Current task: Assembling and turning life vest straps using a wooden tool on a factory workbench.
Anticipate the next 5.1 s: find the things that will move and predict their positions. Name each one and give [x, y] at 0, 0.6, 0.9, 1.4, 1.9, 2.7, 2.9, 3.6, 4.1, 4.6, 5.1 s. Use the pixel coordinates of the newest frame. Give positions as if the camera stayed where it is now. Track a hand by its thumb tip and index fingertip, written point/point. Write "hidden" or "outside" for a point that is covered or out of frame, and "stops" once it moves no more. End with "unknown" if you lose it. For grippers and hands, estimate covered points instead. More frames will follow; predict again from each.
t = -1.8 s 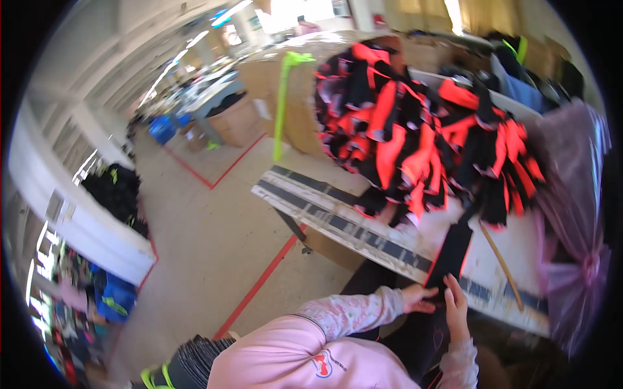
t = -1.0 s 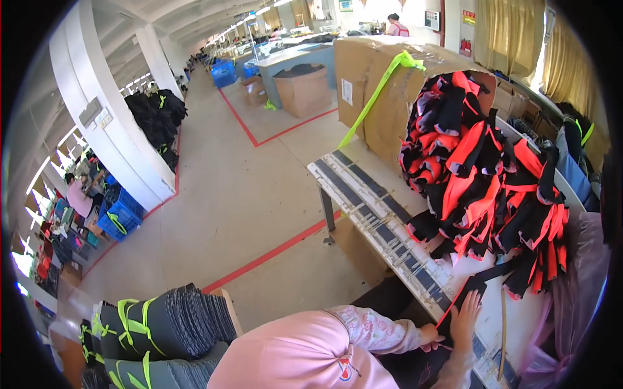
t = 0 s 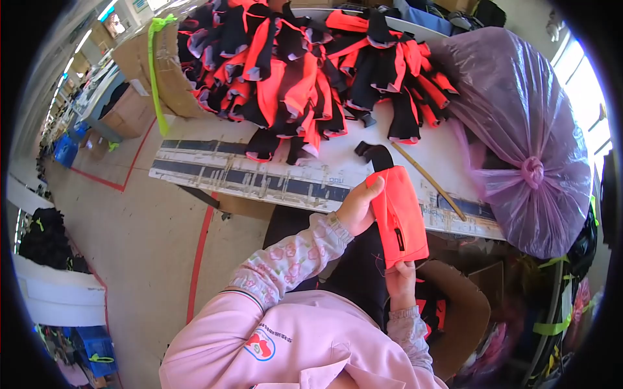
orange and black strap pouch: [397, 216] [393, 223] [387, 232] [381, 225] [350, 180] [360, 191] [366, 193] [377, 196] [390, 207] [409, 212] hidden
wooden stick: [429, 180] [429, 180] [429, 180] [427, 175] [430, 226] [410, 245] [407, 247] [404, 249] [420, 256] [462, 279] [458, 218]
left hand: [378, 177]/[398, 178] [397, 223]/[403, 207] [392, 232]/[399, 224] [363, 191]/[377, 183] [309, 142]/[326, 135] [326, 151]/[340, 144] [339, 155]/[351, 147] [360, 174]/[361, 160] [375, 187]/[379, 176] [405, 203]/[409, 197] [390, 165]/[381, 158]
right hand: [400, 260]/[405, 241] [385, 259]/[387, 242] [387, 256]/[389, 241] [451, 206]/[453, 198] [452, 261]/[449, 264] [429, 273]/[426, 274] [419, 267]/[417, 267] [409, 249]/[404, 251] [422, 257]/[418, 257] [474, 311]/[467, 313] [478, 255]/[477, 255]

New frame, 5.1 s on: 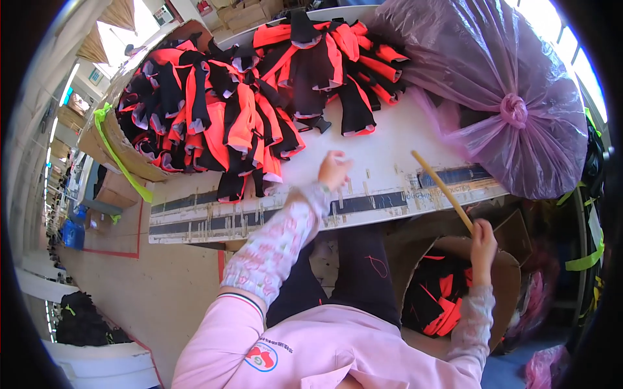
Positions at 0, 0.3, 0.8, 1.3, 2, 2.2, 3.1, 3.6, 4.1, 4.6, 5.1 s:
wooden stick: [445, 193] [411, 142] [417, 147] [417, 147] [417, 147] [417, 147] [417, 147] [417, 147] [408, 137] [399, 165] [376, 276]
orange and black strap pouch: [356, 110] [349, 111] [324, 179] [315, 195] [316, 199] [315, 199] [317, 199] [323, 212] [321, 202] [321, 205] [331, 202]
left hand: [355, 164]/[345, 159] [345, 137]/[334, 139] [338, 225]/[331, 226] [322, 228]/[334, 229] [325, 230]/[333, 230] [323, 229]/[333, 229] [325, 227]/[337, 229] [329, 236]/[338, 233] [332, 230]/[344, 231] [337, 232]/[349, 233] [343, 235]/[354, 237]
right hand: [480, 224]/[478, 224] [434, 174]/[438, 165] [355, 218]/[343, 196] [345, 225]/[336, 210] [344, 235]/[334, 212] [344, 234]/[335, 213] [342, 230]/[337, 217] [309, 201]/[318, 173] [429, 164]/[430, 158] [429, 213]/[424, 206] [403, 301]/[397, 307]

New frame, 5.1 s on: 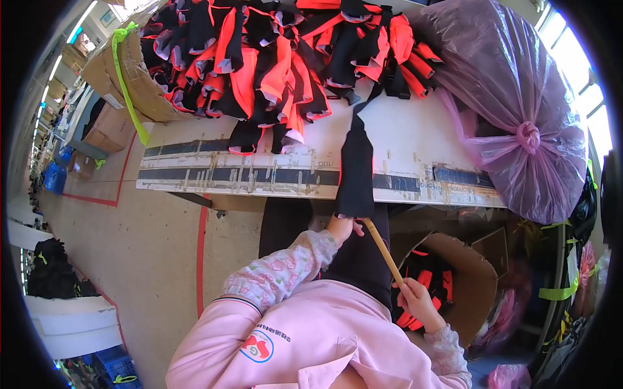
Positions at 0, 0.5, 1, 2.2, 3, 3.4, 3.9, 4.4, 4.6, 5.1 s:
wooden stick: [385, 255] [363, 218] [372, 235] [434, 142] stops
orange and black strap pouch: [355, 172] [351, 174] [353, 172] [349, 144] [349, 143] [350, 140] [357, 126] [378, 141] [379, 165] [379, 174]
gray foam insert: hidden hidden hidden hidden [407, 158] [398, 168] [414, 188] [382, 192] [385, 192] hidden
left hand: [355, 209]/[364, 212] [357, 212]/[362, 215] [361, 207]/[367, 213] [348, 179]/[354, 191] [348, 176]/[354, 190] [350, 170]/[358, 183] [359, 159]/[370, 163] [381, 173]/[391, 174] [390, 193]/[396, 198] [370, 206]/[376, 206]
right hand: [404, 284]/[396, 289] [369, 225]/[363, 234] [377, 265]/[369, 272] [467, 123]/[468, 121] [409, 199]/[408, 188] [409, 153]/[413, 135] [454, 218]/[452, 201] [403, 218]/[399, 198] [396, 199]/[398, 187] [372, 226]/[370, 216]

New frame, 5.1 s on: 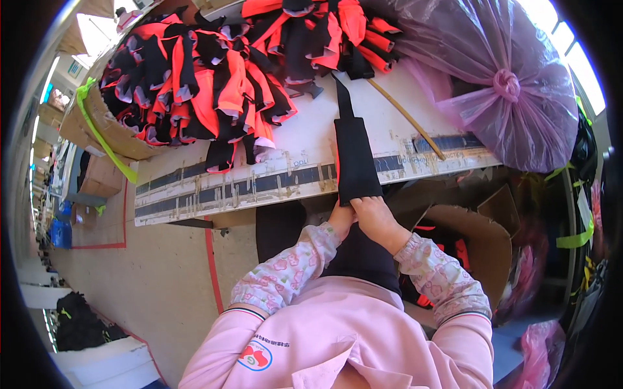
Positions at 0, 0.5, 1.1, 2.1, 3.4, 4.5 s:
orange and black strap pouch: [356, 160] [355, 160] [352, 159] [339, 152] [364, 160] hidden
left hand: [356, 194]/[363, 193] [362, 204]/[363, 196] [348, 198]/[353, 191] [340, 195]/[347, 197] [376, 198]/[380, 204] [289, 103]/[281, 111]
right hand: [360, 214]/[356, 205] [356, 209]/[350, 202] [342, 202]/[342, 198] [353, 202]/[345, 180] [400, 196]/[389, 184] [363, 172]/[363, 150]

